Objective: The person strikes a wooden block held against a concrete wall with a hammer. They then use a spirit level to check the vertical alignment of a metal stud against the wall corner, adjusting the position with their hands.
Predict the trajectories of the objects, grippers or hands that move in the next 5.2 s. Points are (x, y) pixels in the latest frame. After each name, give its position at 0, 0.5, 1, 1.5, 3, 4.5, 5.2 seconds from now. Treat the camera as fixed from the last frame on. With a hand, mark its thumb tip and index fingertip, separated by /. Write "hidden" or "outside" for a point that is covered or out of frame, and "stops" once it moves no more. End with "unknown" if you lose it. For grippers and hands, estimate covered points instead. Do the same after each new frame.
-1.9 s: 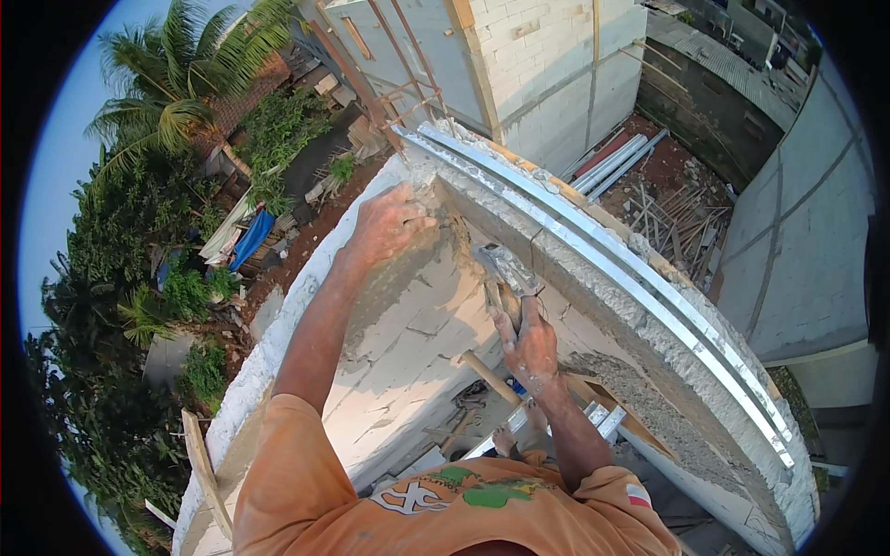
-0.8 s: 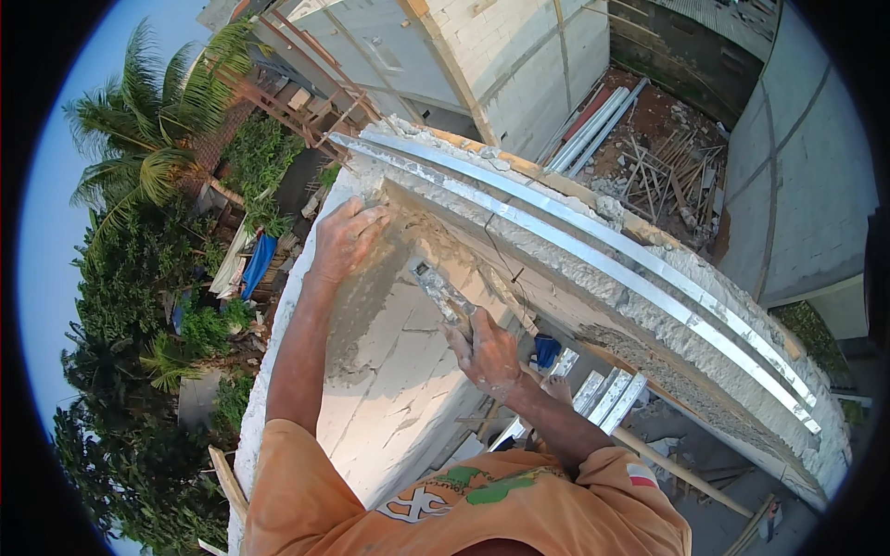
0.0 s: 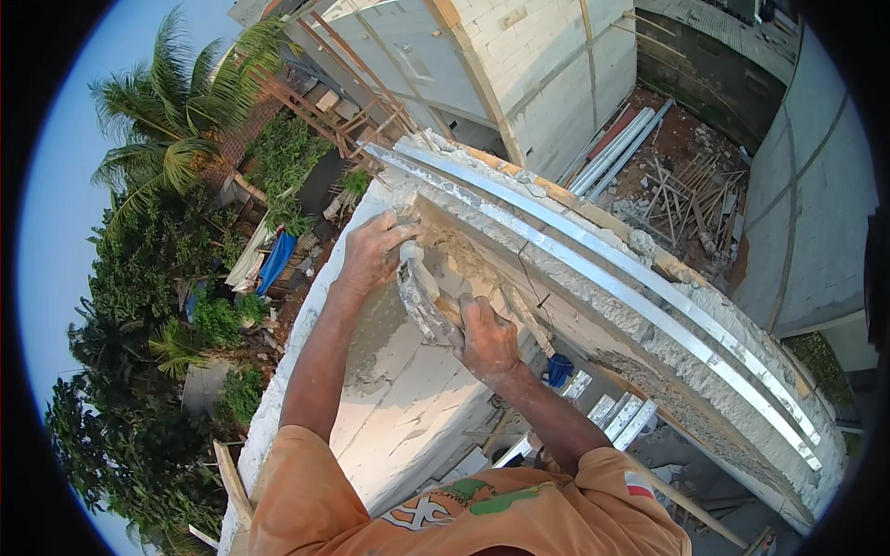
claw hammer with wooden handle: (441, 300) (440, 300) (482, 332) (512, 333) (476, 253) (477, 254) (483, 269)
small dark nail: hidden hidden (387, 226) (348, 231) (355, 247) stops
left hand: (413, 247)/(418, 230) (409, 243)/(421, 226) (402, 220)/(397, 213) (340, 223)/(338, 228) (344, 234)/(343, 239) stops
right hand: (447, 327)/(461, 304) (451, 320)/(462, 298) (475, 360)/(491, 340) (496, 354)/(518, 346) (458, 274)/(477, 261) (471, 279)/(480, 253) (468, 286)/(483, 280)

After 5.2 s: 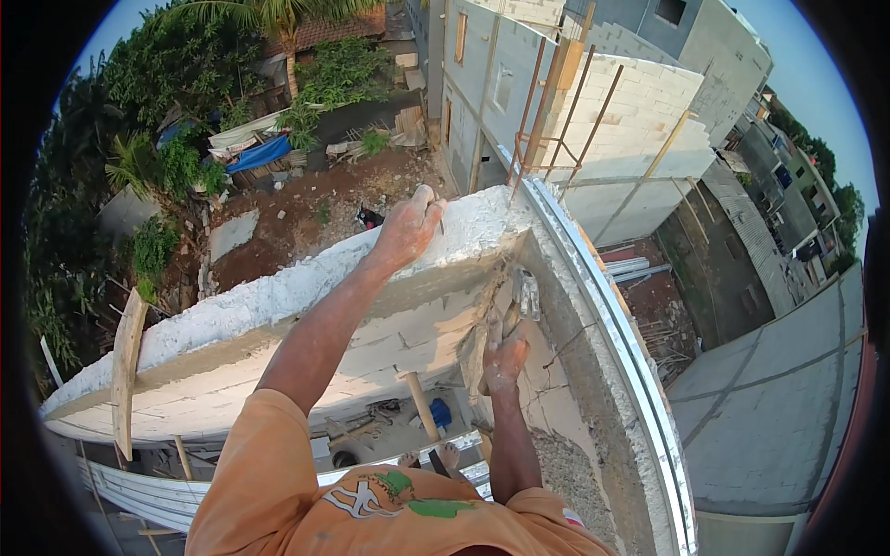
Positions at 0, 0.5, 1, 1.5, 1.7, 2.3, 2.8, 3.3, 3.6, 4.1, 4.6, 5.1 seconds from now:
claw hammer with wooden handle: (515, 313) (508, 313) (503, 297) (494, 316) (522, 318) (550, 331) (564, 333) (567, 321) (505, 325) (499, 330) (492, 306) (492, 316)
right hand: (496, 318)/(506, 321) (489, 321)/(507, 317) (483, 311)/(496, 310) (476, 324)/(491, 323) (493, 326)/(506, 322) (500, 325)/(518, 313) (519, 321)/(533, 309) (530, 314)/(545, 312) (484, 331)/(503, 336) (479, 335)/(494, 339) (473, 317)/(489, 311) (476, 322)/(493, 320)

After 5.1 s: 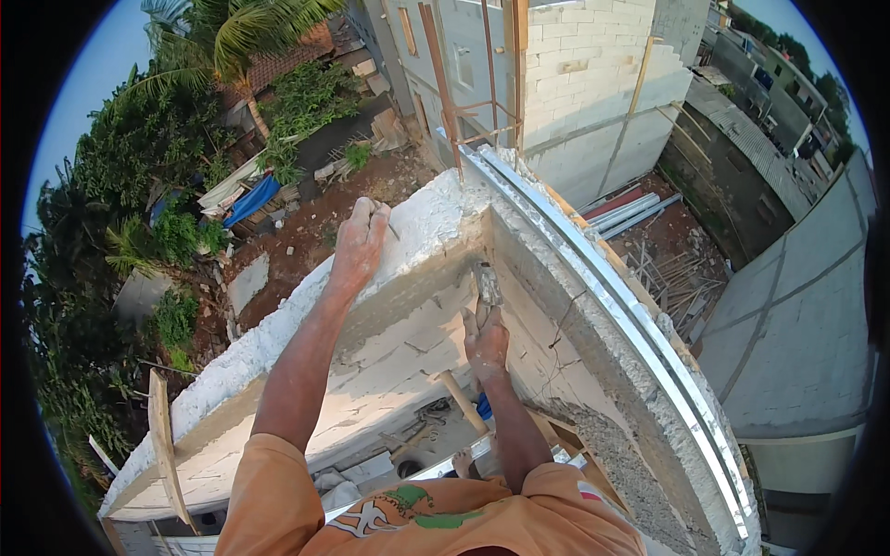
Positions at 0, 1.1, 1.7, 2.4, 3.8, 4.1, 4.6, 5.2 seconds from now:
claw hammer with wooden handle: (485, 303) (491, 280) (493, 280) (580, 261) (531, 251) (494, 270) (566, 238) (523, 300)
left hand: (382, 204)/(374, 214) (389, 210)/(381, 218) (391, 211)/(382, 218) (391, 210)/(383, 213) (398, 208)/(389, 212) (401, 209)/(391, 213) (394, 208)/(385, 213) (393, 212)/(387, 217)
right hand: (469, 314)/(487, 307) (470, 307)/(491, 287) (471, 310)/(493, 289) (542, 264)/(544, 256) (497, 269)/(517, 264) (494, 284)/(516, 274) (511, 261)/(539, 250) (496, 318)/(523, 313)

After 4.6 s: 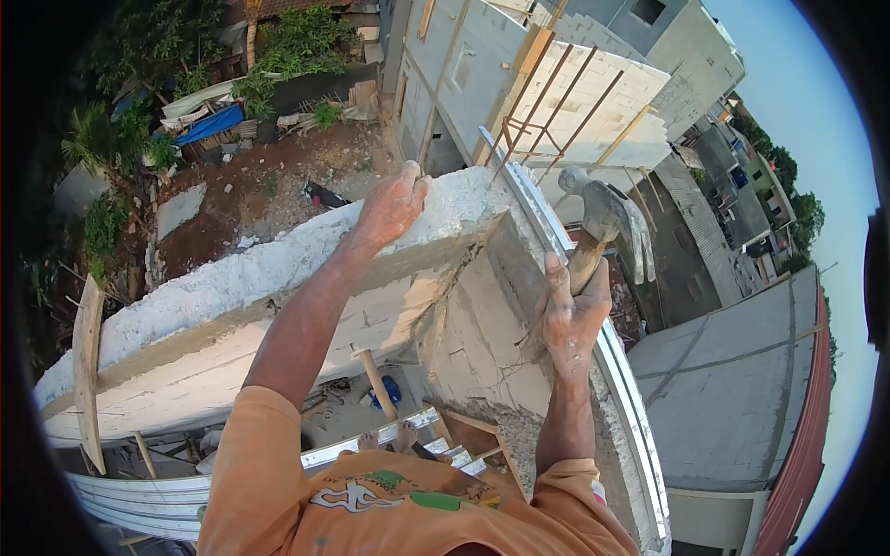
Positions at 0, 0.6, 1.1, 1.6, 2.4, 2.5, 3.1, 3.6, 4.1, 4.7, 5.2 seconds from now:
claw hammer with wooden handle: (585, 259) (514, 298) (484, 361) (504, 344) (548, 256) (518, 261) (535, 247) (517, 258) (538, 258) (520, 306) (510, 275)
small dark nail: hidden (422, 199) (444, 210) (446, 213) (458, 217) hidden hidden hidden (453, 216) (459, 220) hidden
left hand: (424, 181)/(409, 182) (426, 184)/(413, 186) (467, 217)/(458, 212) (466, 219)/(459, 214) (467, 224)/(464, 216) (465, 225)/(465, 218) (459, 228)/(458, 223) (466, 230)/(462, 225) (464, 227)/(460, 224) (470, 227)/(475, 220) (457, 228)/(469, 223)
right hand: (542, 262)/(555, 261) (489, 307)/(508, 309) (466, 368)/(482, 366) (482, 353)/(498, 350) (521, 262)/(542, 259) (504, 268)/(528, 269) (505, 263)/(529, 268) (496, 271)/(522, 272) (513, 270)/(535, 273) (500, 317)/(519, 325) (492, 291)/(512, 291)

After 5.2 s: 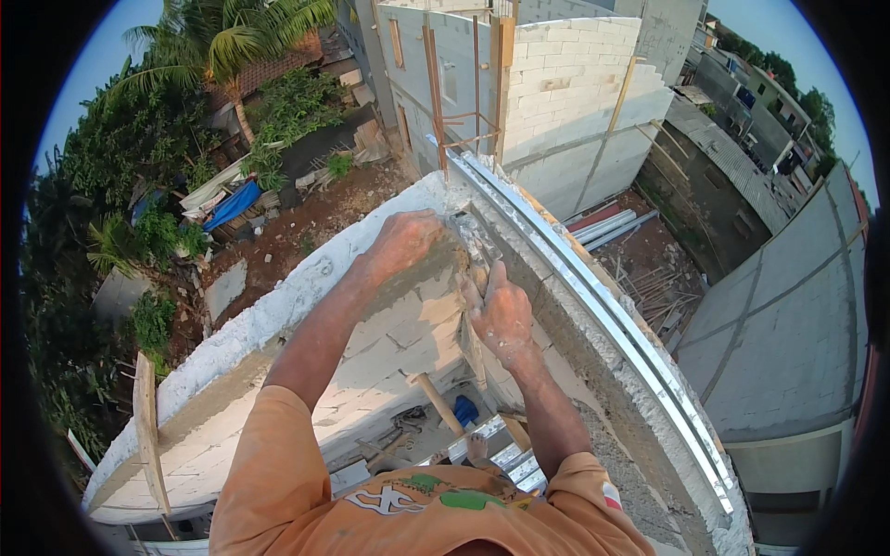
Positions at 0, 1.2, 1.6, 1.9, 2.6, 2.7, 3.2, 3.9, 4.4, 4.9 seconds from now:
claw hammer with wooden handle: (480, 264) (493, 264) (487, 264) (491, 275) (501, 367) (479, 348) (329, 312) (288, 308) (289, 308) (294, 300)
small dark nail: hidden hidden hidden hidden (238, 260) (224, 286) (212, 334) (221, 337) (225, 340) (229, 344)
left hand: (431, 236)/(442, 228) (442, 238)/(438, 236) (432, 238)/(435, 238) (439, 236)/(436, 237) (251, 248)/(256, 244) (234, 276)/(236, 269) (223, 325)/(222, 319) (233, 332)/(236, 324) (213, 325)/(208, 300) (204, 327)/(202, 302)
right hand: (463, 284)/(490, 279) (473, 279)/(497, 281) (463, 282)/(490, 285) (473, 295)/(496, 292) (484, 382)/(502, 373) (464, 366)/(481, 353) (334, 334)/(339, 294) (295, 324)/(276, 296) (299, 319)/(282, 274) (394, 333)/(395, 296)

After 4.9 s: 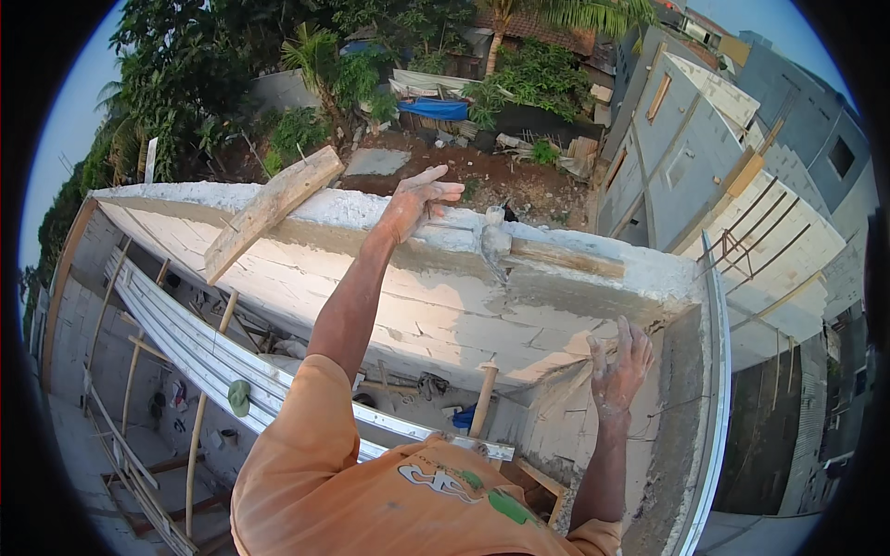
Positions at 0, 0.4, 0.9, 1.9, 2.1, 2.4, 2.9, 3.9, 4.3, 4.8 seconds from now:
long silver metal stud: (726, 368) (726, 368) (726, 368) (701, 477) (698, 477) (705, 485) (724, 485) (816, 422) (785, 261) (771, 215)
left hand: (437, 190)/(444, 169) (444, 196)/(453, 168) (421, 207)/(434, 188) (432, 209)/(437, 186) (429, 206)/(435, 185) (425, 198)/(433, 180) (433, 209)/(437, 188) (438, 217)/(437, 197) stops
right hand: (592, 343)/(621, 320) (570, 402)/(592, 388) (597, 457)/(625, 446) (692, 534)/(695, 533) (694, 530)/(696, 529) (693, 539)/(705, 541) outside (686, 535)/(678, 516) (658, 359)/(675, 351) (650, 309)/(670, 313)

